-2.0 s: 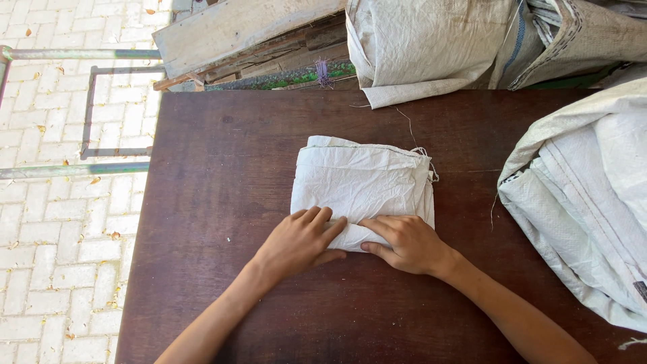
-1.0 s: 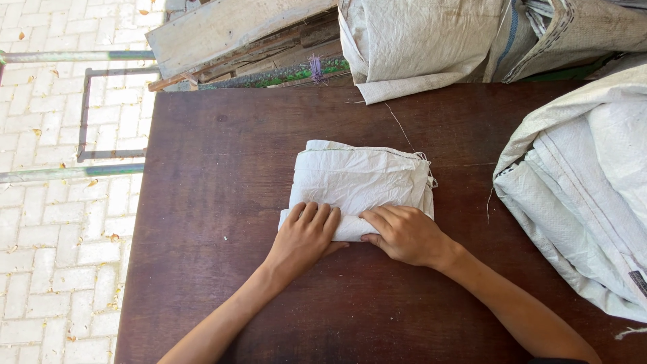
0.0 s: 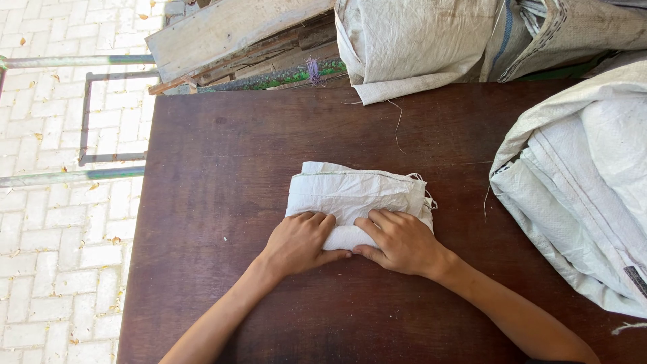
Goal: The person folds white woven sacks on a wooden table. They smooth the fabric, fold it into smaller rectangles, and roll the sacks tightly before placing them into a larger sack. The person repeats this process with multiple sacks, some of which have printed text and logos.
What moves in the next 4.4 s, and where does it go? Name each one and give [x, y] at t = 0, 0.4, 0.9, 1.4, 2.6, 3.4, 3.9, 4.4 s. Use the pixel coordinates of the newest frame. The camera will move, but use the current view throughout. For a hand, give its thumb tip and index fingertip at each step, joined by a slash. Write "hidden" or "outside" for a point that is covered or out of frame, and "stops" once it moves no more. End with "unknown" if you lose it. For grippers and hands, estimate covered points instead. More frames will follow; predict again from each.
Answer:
white woven sack with loose thread: [358, 207] [359, 208] [359, 214] [353, 211] [354, 209] [357, 225] [351, 226] [369, 228]
left hand: [349, 256]/[324, 228] [351, 255]/[325, 227] [352, 254]/[350, 219] [345, 237]/[338, 210] [322, 238]/[344, 211] [334, 249]/[339, 209] [330, 255]/[338, 202] [339, 245]/[356, 198]
right hand: [354, 254]/[358, 224] [359, 257]/[357, 223] [358, 257]/[361, 216] [354, 253]/[355, 219] [357, 252]/[360, 211] [363, 236]/[370, 215] [361, 253]/[365, 202] [388, 259]/[376, 202]

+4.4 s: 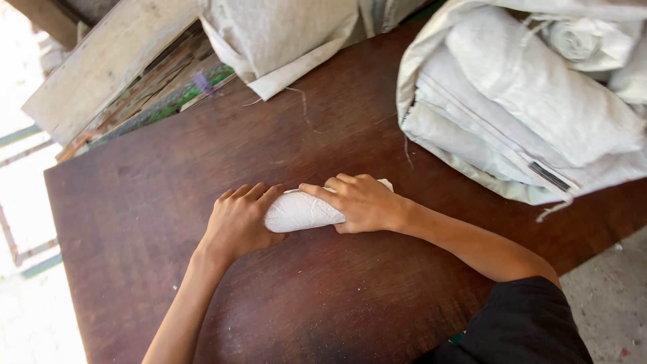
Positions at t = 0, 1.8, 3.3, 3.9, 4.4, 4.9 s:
white woven sack with loose thread: [308, 209] [508, 48] hidden hidden hidden hidden
left hand: [286, 237]/[283, 186] outside [272, 212]/[260, 216] [265, 216]/[255, 218] stops
right hand: [339, 230]/[305, 183] [545, 103]/[554, 87] [280, 198]/[291, 198] stops

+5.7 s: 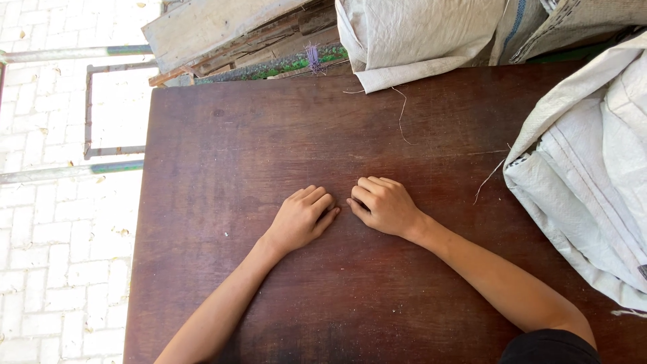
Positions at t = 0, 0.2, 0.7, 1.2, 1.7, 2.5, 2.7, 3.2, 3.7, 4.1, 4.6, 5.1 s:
white woven sack with loose thread: hidden hidden outside outside outside [591, 129] [518, 123] [394, 168] [370, 175] [356, 182] [341, 182] [346, 177]
left hand: [337, 210]/[327, 208] [337, 210]/[327, 208] [369, 211]/[358, 207] [622, 212]/outside [611, 211]/outside [561, 189]/[569, 185] [493, 197]/[516, 172] [384, 202]/[359, 153] [334, 196]/[332, 139] [327, 198]/[320, 170] [293, 181]/[278, 166] [248, 154]/[251, 148]
right hand: [349, 200]/[360, 201] [349, 200]/[360, 201] [439, 164]/[450, 156] outside outside [633, 213]/outside [556, 190]/[626, 146] [426, 178]/[422, 159] [403, 193]/[424, 147] [406, 196]/[422, 142] [407, 197]/[407, 159] [433, 189]/[439, 141]

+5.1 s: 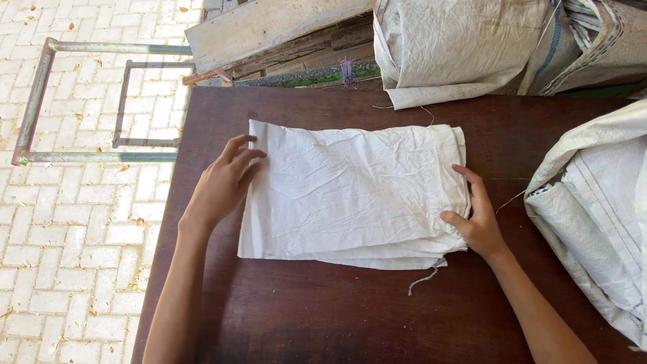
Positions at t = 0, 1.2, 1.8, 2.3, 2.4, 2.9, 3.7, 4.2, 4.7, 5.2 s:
white woven sack with loose thread: [354, 195] [358, 199] [349, 172] [337, 189] [339, 191] [339, 194] [360, 229] [357, 214] [322, 205] [308, 200]
left hand: [259, 167]/[263, 161] [252, 197]/[268, 180] [238, 137]/[234, 154] [269, 169]/[228, 126] [264, 172]/[231, 129] [289, 183]/[275, 145] [344, 268]/[343, 205] [335, 229]/[339, 176] [307, 192]/[287, 147] [282, 187]/[270, 137]
right hand: [443, 218]/[452, 169] [453, 201]/[454, 165] [459, 191]/[470, 154] [432, 229]/[456, 154] [430, 235]/[455, 156] [441, 208]/[464, 159] [409, 233]/[415, 195] [396, 212]/[397, 176] [392, 223]/[396, 191] [395, 199]/[405, 184]

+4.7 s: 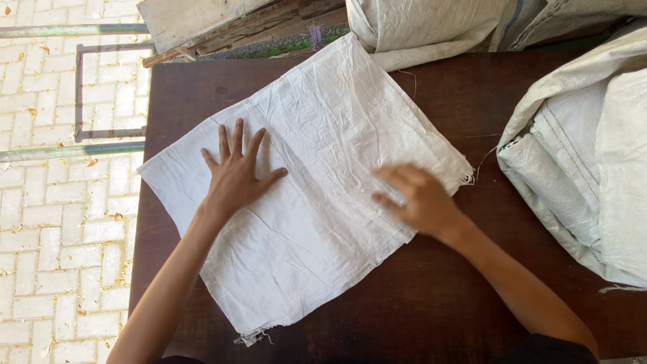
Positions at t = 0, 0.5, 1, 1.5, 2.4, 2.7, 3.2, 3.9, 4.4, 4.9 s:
white woven sack with loose thread: [303, 187] [287, 183] [289, 115] [331, 52] [340, 57] stops
white woven sack with faint print: [623, 172] [623, 172] [623, 172] [623, 172] [623, 172] [623, 172] outside [371, 209] [368, 232] [367, 228]
left hand: [287, 176]/[263, 132] [261, 173]/[244, 122] [263, 131]/[238, 105] [297, 146]/[280, 112] [431, 204]/[446, 151] [516, 219]/[549, 181] [545, 193]/[557, 152] [356, 187]/[342, 170] [369, 233]/[380, 198] [338, 238]/[335, 221]
right hand: [374, 199]/[376, 168] [376, 176]/[386, 160] [395, 115]/[397, 105] [435, 52]/[452, 25] [452, 191]/[472, 153] [621, 215]/outside [622, 243]/outside [397, 202]/[398, 165] [409, 213]/[396, 169] [398, 210]/[391, 175]

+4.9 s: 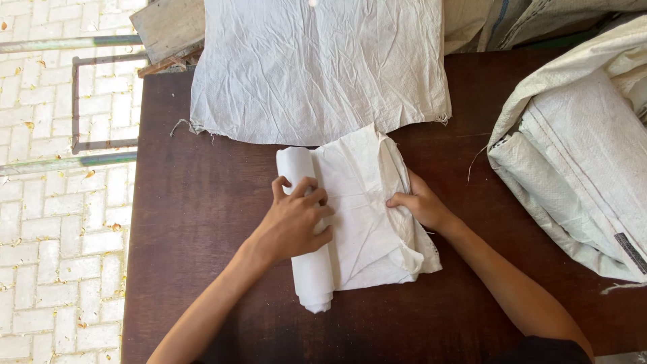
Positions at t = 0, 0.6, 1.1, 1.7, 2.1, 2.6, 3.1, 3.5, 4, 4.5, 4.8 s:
white woven sack with faint print: [356, 217] [363, 219] [373, 218] [356, 219] [340, 214] [343, 216] [355, 198] [342, 205] [340, 209] [332, 209] [328, 203]
left hand: [330, 231]/[328, 214] [268, 232]/[266, 208] [259, 233]/[270, 198] [277, 166]/[268, 167] [284, 123]/[264, 120] [337, 116]/[311, 118] [334, 100]/[310, 93] [335, 147]/[316, 116] [316, 251]/[293, 182] [309, 247]/[295, 185] [308, 235]/[298, 191]
right hand: [390, 202]/[383, 168] [440, 190]/[429, 159] [448, 172]/[435, 133] [415, 207]/[401, 172] [488, 192]/[412, 176] [508, 211]/[427, 159] [461, 174]/[416, 163] [455, 177]/[447, 146] [412, 188]/[437, 133] [392, 192]/[403, 141] [370, 221]/[365, 178]

